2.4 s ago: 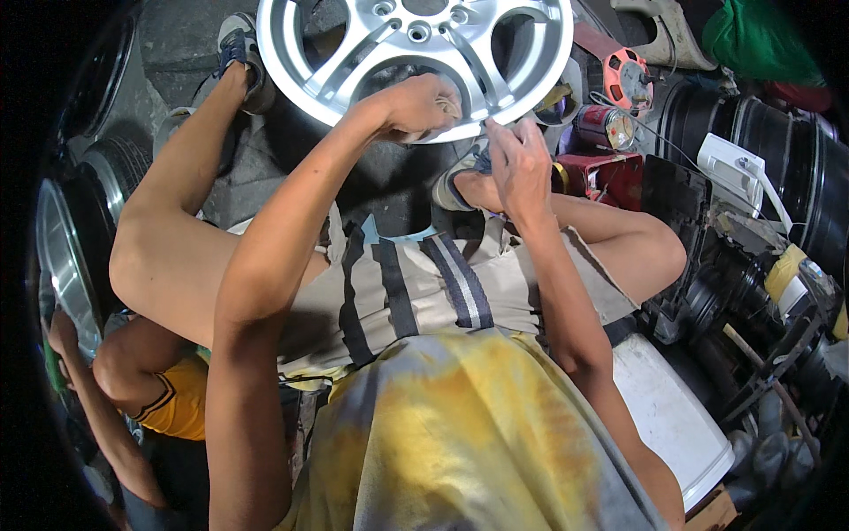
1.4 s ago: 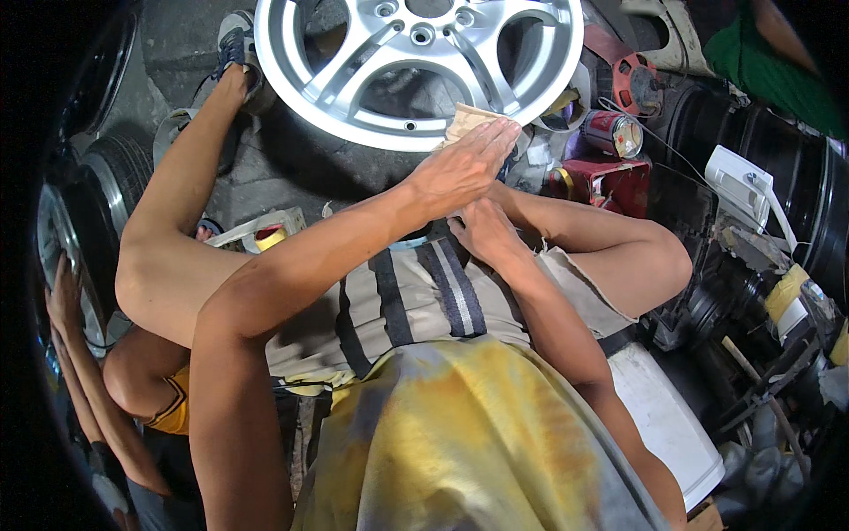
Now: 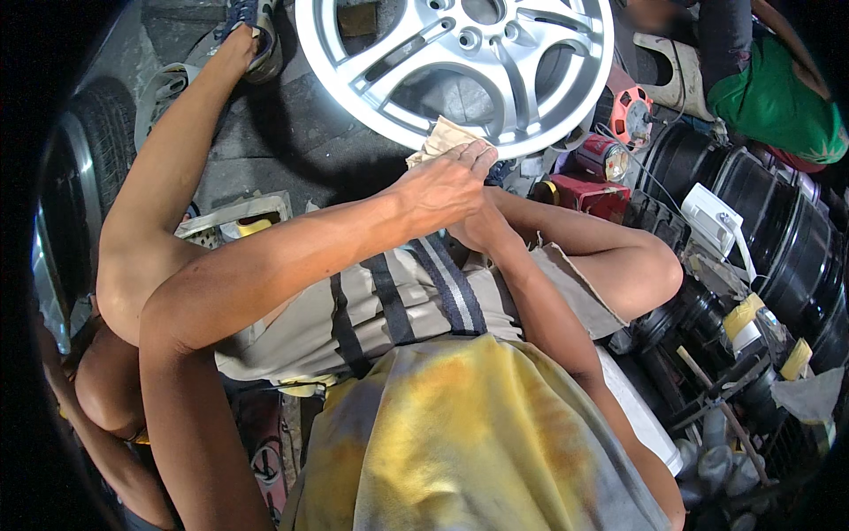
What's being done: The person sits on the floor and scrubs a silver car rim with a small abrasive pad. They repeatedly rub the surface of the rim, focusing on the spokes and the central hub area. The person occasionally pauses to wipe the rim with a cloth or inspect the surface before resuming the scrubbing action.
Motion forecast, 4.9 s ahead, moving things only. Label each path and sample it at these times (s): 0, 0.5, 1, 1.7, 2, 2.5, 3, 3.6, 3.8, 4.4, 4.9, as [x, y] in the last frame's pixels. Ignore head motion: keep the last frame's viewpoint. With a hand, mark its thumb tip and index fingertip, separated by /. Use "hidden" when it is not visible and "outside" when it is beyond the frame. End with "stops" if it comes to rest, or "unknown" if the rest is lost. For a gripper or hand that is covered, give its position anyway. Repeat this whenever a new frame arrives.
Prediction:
beige wiping cloth: [446, 141] [450, 128] [473, 125] [458, 121] [481, 127] [469, 127] [472, 122] [457, 119] [448, 105] [471, 136] [474, 128]
left hand: [457, 192]/[482, 156] [463, 137]/[452, 127] [492, 142]/[469, 132] [473, 143]/[447, 133] [505, 147]/[470, 137] [494, 148]/[461, 136] [496, 144]/[460, 128] [476, 141]/[446, 126] [464, 122]/[446, 110] [489, 165]/[503, 134] [503, 165]/[502, 142]
right hand: [442, 208]/[434, 190] [439, 217]/[440, 213] [453, 221]/[455, 218] [593, 170]/[592, 165] [550, 119]/[558, 115] [547, 98]/[555, 95] [571, 103]/[572, 102] [576, 117]/[579, 109] [568, 120]/[569, 113] [545, 128]/[547, 131] [545, 129]/[546, 132]

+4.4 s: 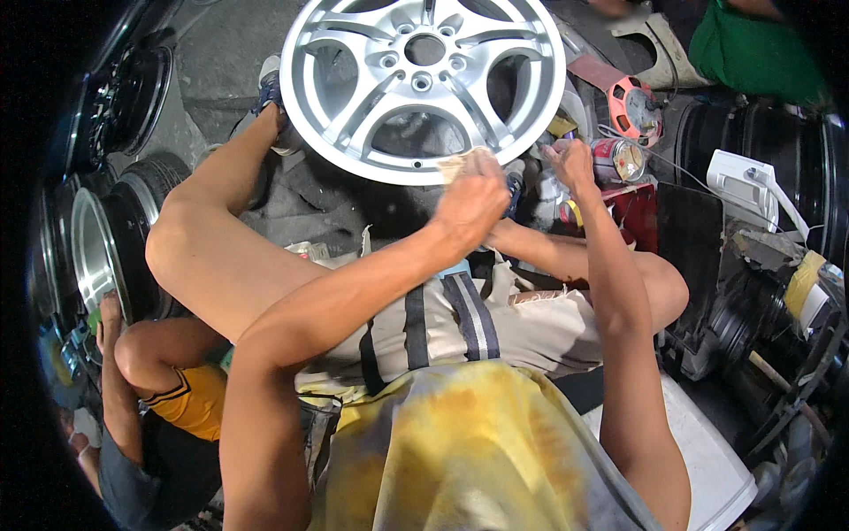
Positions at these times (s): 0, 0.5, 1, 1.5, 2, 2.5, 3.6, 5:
beige wiping cloth: [456, 166] [462, 160] [464, 159] [484, 153] [437, 170] hidden [455, 159] [459, 157]
left hand: [480, 189]/[486, 157] [498, 187]/[493, 167] [502, 178]/[500, 166] [510, 175]/[509, 152] [465, 195]/[470, 161] [514, 202]/[500, 198] [446, 169]/[459, 155] [459, 164]/[472, 152]
right hand: [547, 147]/[552, 150] [549, 148]/[554, 152] [549, 150]/[554, 146] [551, 151]/[554, 149] [550, 157]/[556, 153] [508, 209]/[503, 213] [489, 209]/[492, 165] [491, 208]/[490, 169]

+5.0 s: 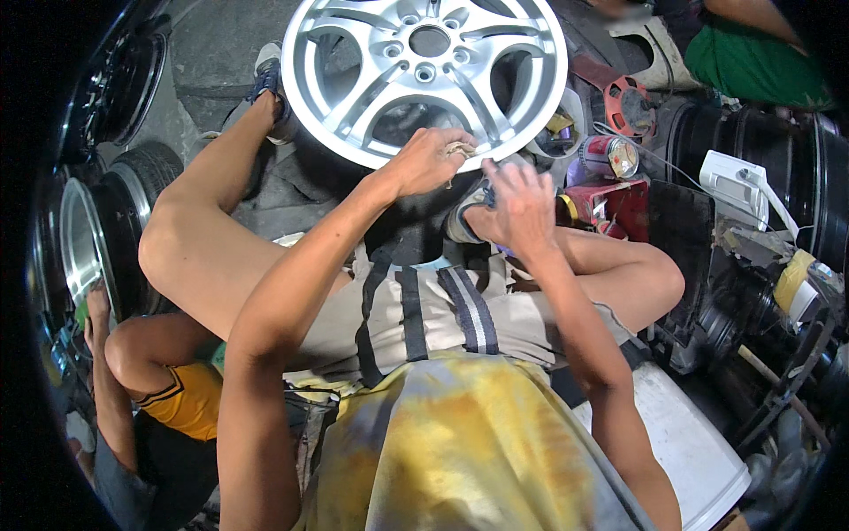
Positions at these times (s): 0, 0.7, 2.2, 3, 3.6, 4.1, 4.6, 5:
beige wiping cloth: [459, 149] [459, 151] [484, 133] [467, 138] [456, 142] [455, 139] [454, 137] [446, 142]
small purple abrasive pad: hidden hidden hidden hidden [480, 214] [496, 208] [495, 208] [519, 184]
left hand: [459, 156]/[471, 144] [458, 157]/[470, 144] [482, 150]/[500, 121] [405, 190]/[434, 166] [476, 159]/[450, 153] [500, 154]/[471, 147] [474, 172]/[454, 157] [448, 174]/[445, 157]
right hand: [489, 200]/[489, 161] [489, 201]/[485, 160] [480, 220]/[471, 192] [455, 247]/[458, 244] [473, 219]/[486, 215] [485, 213]/[499, 205] [478, 211]/[496, 204] [534, 207]/[544, 197]

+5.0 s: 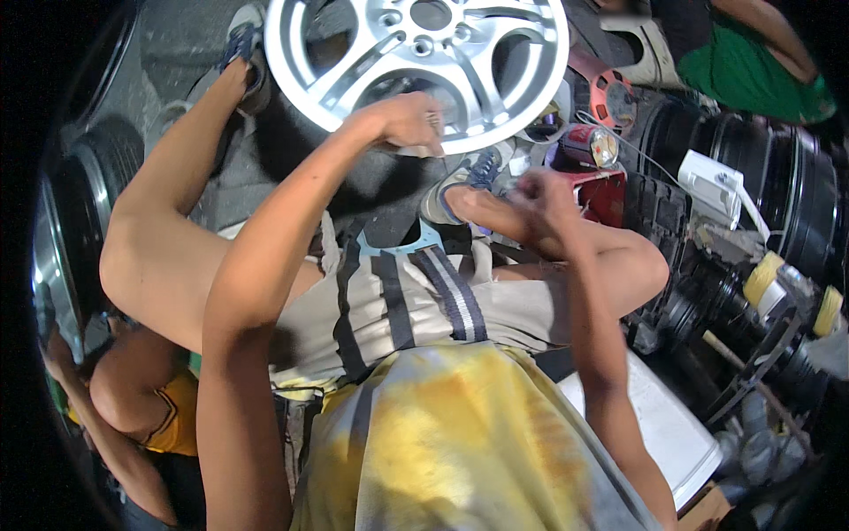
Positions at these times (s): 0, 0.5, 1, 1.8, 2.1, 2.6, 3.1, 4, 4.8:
beige wiping cloth: [434, 122] hidden hidden [488, 101] [441, 133] [410, 198] [410, 178] stops
small purple abrasive pad: [501, 168] [527, 143] [549, 122] [550, 119] [550, 119] [550, 119] [550, 119] hidden hidden
cardboard scrap with putty: [604, 146] [604, 146] [604, 146] [604, 146] [604, 146] [604, 146] [601, 148] [628, 167] [513, 218]
small metal putty blade: hidden hidden hidden hidden hidden [566, 199] [614, 141] [659, 168] [566, 175]
left hand: [433, 156]/[429, 136] [468, 164]/[495, 133] [473, 155]/[509, 126] [476, 148]/[509, 126] [431, 160]/[470, 138] [409, 217]/[426, 203] [412, 222]/[420, 199] [478, 271]/[470, 260] [501, 206]/[496, 202]
right hand: [517, 192]/[527, 183] [608, 155]/[611, 154] [524, 134]/[532, 130] [526, 196]/[529, 195] [556, 190]/[561, 181] [579, 190]/[583, 191] [608, 141]/[612, 139] [650, 174]/[646, 164] [538, 207]/[546, 185]

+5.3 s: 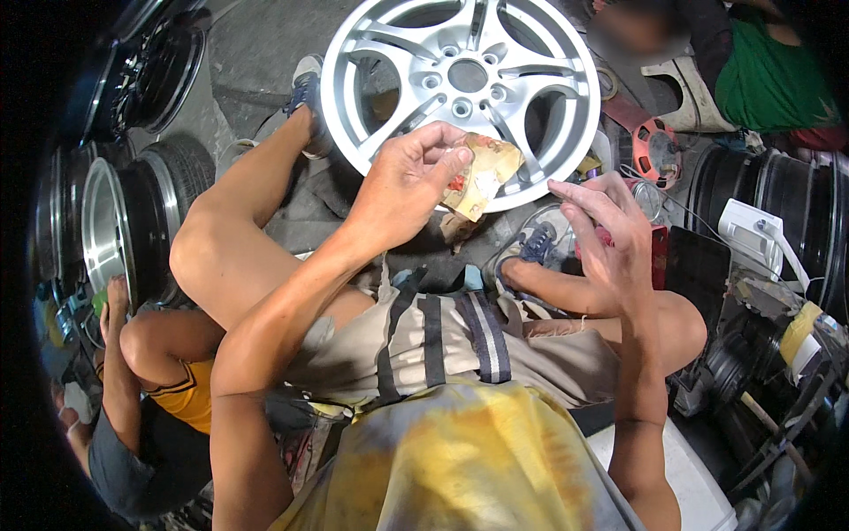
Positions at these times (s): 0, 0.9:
cardboard scrap with putty: [479, 175] [508, 170]
small metal putty blade: [568, 222] [526, 198]
left hand: [475, 156]/[479, 155] [494, 149]/[499, 153]
right hand: [564, 229]/[565, 192] [545, 227]/[551, 209]

